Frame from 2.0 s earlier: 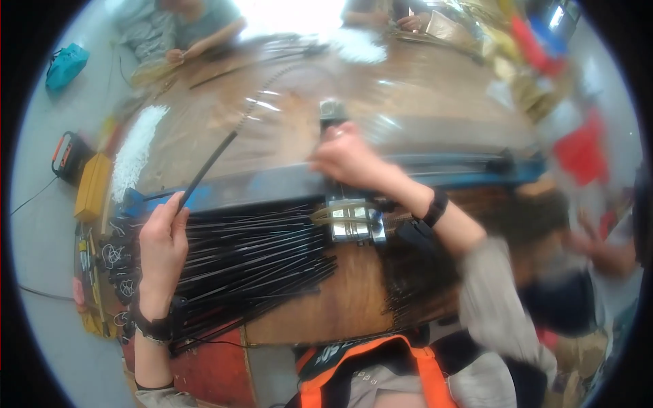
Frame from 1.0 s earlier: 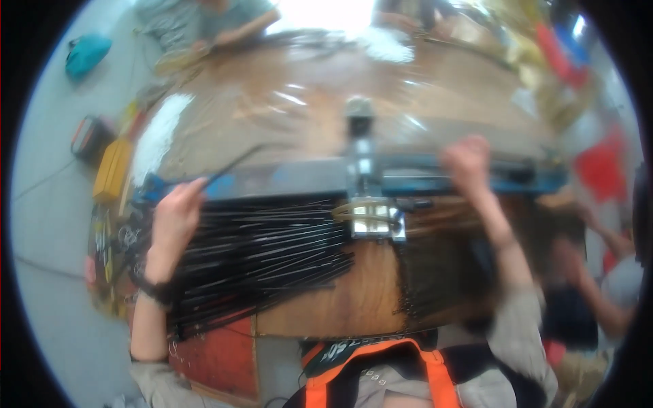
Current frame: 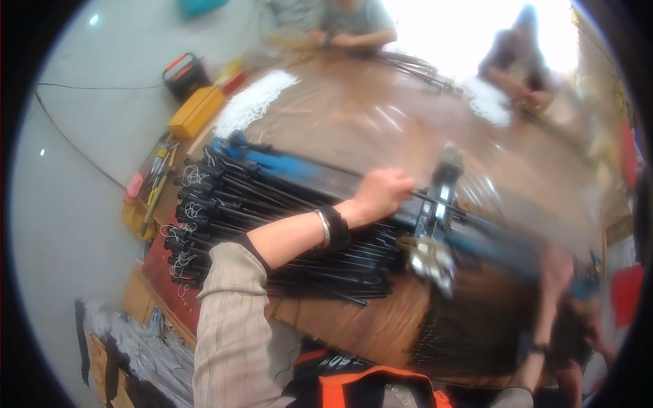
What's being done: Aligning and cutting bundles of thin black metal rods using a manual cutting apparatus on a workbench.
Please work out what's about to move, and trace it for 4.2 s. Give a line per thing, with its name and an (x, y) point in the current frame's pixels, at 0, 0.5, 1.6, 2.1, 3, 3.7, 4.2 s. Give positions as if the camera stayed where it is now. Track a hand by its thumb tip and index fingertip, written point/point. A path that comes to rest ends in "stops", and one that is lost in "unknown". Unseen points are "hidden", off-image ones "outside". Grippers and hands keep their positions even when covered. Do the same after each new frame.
black metal shaft: (345, 171) (351, 172) (326, 152) (338, 155) stops
black metal shaft: hidden hidden hidden hidden (354, 271) (479, 244) (447, 225)
long thin coil spring: hidden hidden hidden hidden (497, 326) (545, 298) (526, 294)
left hand: (411, 196)/(402, 193) (409, 194)/(401, 192) (361, 164)/(361, 162) (344, 232)/(349, 227) (406, 298)/(414, 292) (487, 265)/(509, 264) (458, 243)/(478, 243)
right hand: (552, 257)/(553, 256) (500, 276)/(505, 264) (450, 295)/(457, 289) (440, 300)/(443, 297) (440, 313)/(449, 296) (528, 290)/(542, 279) (507, 282)/(523, 267)

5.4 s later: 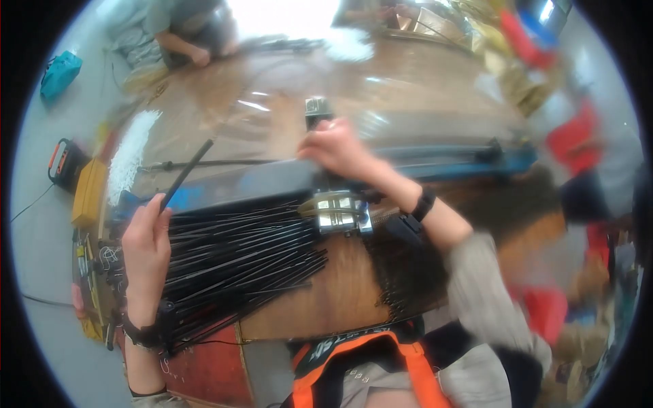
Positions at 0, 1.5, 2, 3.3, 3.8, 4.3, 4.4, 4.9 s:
black metal shaft: (161, 206) (224, 179) (236, 177) (214, 163) stops
black metal shaft: hidden hidden hidden (220, 293) (279, 283) (308, 240) (341, 190) (363, 166)
long thin coil spring: (286, 63) (395, 153) hidden hidden hidden hidden hidden hidden
long thin coil spring: hidden hidden hidden hidden (450, 229) (464, 205) (464, 195) (478, 182)
left hand: (165, 208)/(164, 191) (294, 164)/(284, 168) (292, 163)/(285, 167) (296, 277)/(297, 271) (338, 268)/(344, 259) (367, 237)/(376, 228) (376, 197)/(397, 181) (384, 180)/(407, 169)
right hand: (299, 155)/(302, 153) (427, 176)/(425, 162) (384, 204)/(383, 192) (378, 249)/(374, 242) (385, 254)/(377, 239) (404, 235)/(400, 214) (448, 200)/(458, 178) (459, 184)/(467, 167)

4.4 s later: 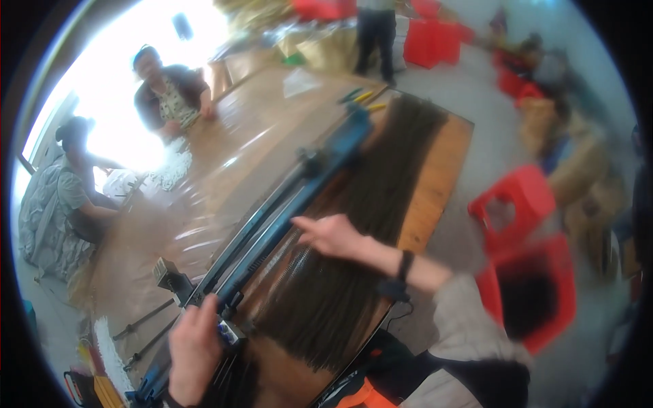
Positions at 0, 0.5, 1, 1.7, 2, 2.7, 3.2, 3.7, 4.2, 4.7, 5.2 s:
black metal shaft: (189, 342) (198, 309) (190, 342) (131, 342) (139, 354) (162, 381) (178, 336) (174, 339) (178, 349) (176, 345) (157, 338)
long thin coil spring: (304, 235) (310, 208) (291, 238) (188, 221) (138, 218) (154, 244) (256, 229) (250, 231) (231, 255) hidden hidden
left hand: (219, 321)/(221, 298) (223, 296)/(230, 273) (204, 326)/(207, 308) (126, 361)/(117, 349) (128, 372)/(117, 359) (151, 390)/(143, 381) (186, 316)/(184, 316) (180, 314)/(182, 319) (183, 322)/(183, 328) (185, 318)/(184, 323) (165, 323)/(163, 323)
right hand: (296, 251)/(283, 231) (296, 228)/(285, 211) (266, 274)/(254, 264) (251, 255)/(245, 251) (176, 293)/(174, 292) (200, 283)/(196, 286) (290, 182)/(292, 181) (284, 185)/(286, 185) (266, 248)/(249, 239) (260, 297)/(245, 292) (284, 311)/(266, 302)

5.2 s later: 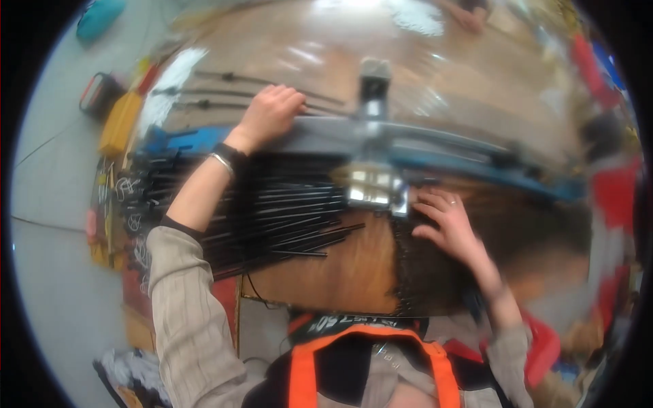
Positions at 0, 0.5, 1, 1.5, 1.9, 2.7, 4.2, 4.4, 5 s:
black metal shaft: hidden hidden hidden (233, 185) (253, 216) (325, 208) (321, 207) (332, 216) (355, 209)
long thin coil spring: hidden hidden hidden hidden hidden (509, 222) (492, 236) (496, 246) (503, 230)
left hand: (303, 108)/(303, 106) (281, 185)/(278, 176) (262, 185)/(260, 177) (245, 195)/(253, 186) (285, 225)/(298, 214) (358, 225)/(381, 216) (331, 218)/(364, 203) (340, 223)/(372, 210) (359, 214)/(382, 206)
right hand: (420, 227)/(421, 204) (418, 226)/(420, 220) (411, 232)/(414, 222) (414, 228)/(413, 218) (407, 245)/(407, 228) (442, 235)/(456, 210) (426, 234)/(424, 221) (423, 242)/(422, 230) (445, 218)/(458, 196)

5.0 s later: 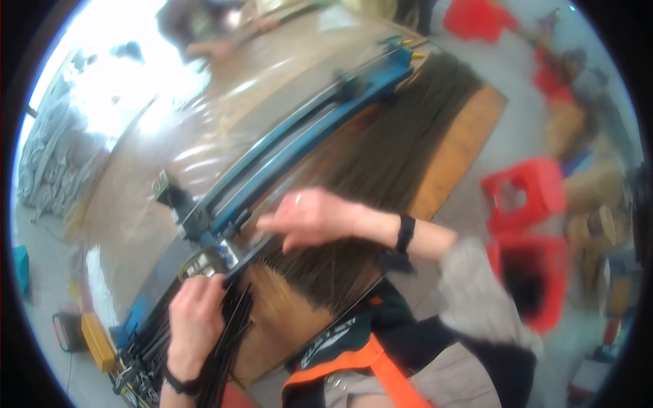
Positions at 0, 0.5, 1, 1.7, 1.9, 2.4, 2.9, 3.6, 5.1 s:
black metal shaft: (204, 293) (211, 222) (179, 241) (160, 284) (187, 274) (103, 306) (131, 324) (139, 321) (157, 274)
long thin coil spring: (342, 178) (357, 137) (329, 150) (290, 188) (302, 194) (127, 144) (101, 175) (180, 186) (245, 173)
left hand: (213, 292)/(217, 275) (241, 212)/(247, 195) (197, 236)/(204, 216) (168, 282)/(168, 260) (181, 278)/(182, 258) (100, 317)/(94, 309) (125, 332)/(120, 326) (136, 320)/(131, 311) (179, 237)/(179, 243)
right hand: (286, 225)/(269, 206) (343, 131)/(342, 112) (289, 178)/(283, 162) (266, 212)/(253, 189) (257, 225)/(240, 201) (186, 204)/(187, 204) (166, 213)/(169, 214) (243, 158)/(240, 163) (291, 189)/(277, 178)

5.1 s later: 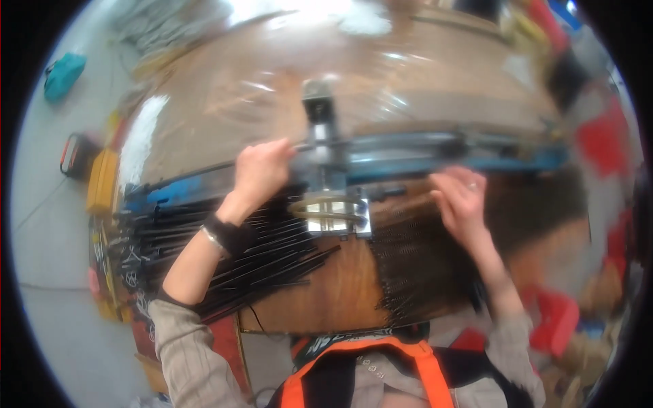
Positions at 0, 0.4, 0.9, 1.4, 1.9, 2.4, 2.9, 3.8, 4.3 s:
black metal shaft: (227, 165) (235, 164) (209, 140) (235, 112) stops
black metal shaft: hidden hidden hidden (233, 310) (257, 300) (257, 300) (337, 161) (295, 198) (151, 181)
long thin coil spring: hidden hidden hidden hidden (450, 244) (452, 245) (491, 186) (468, 219) (383, 17)
left hand: (293, 150)/(287, 155) (286, 153)/(281, 157) (251, 134)/(253, 129) (281, 283)/(275, 275) (290, 290)/(293, 280) (299, 291)/(316, 271) (347, 173)/(379, 159) (290, 197)/(313, 177) (152, 191)/(148, 171)
right hand: (437, 192)/(436, 174) (402, 202)/(397, 184) (397, 292)/(393, 269) (371, 262)/(372, 255) (367, 256)/(363, 250) (380, 266)/(360, 250) (462, 181)/(474, 158) (410, 187)/(416, 162) (333, 137)/(331, 131)

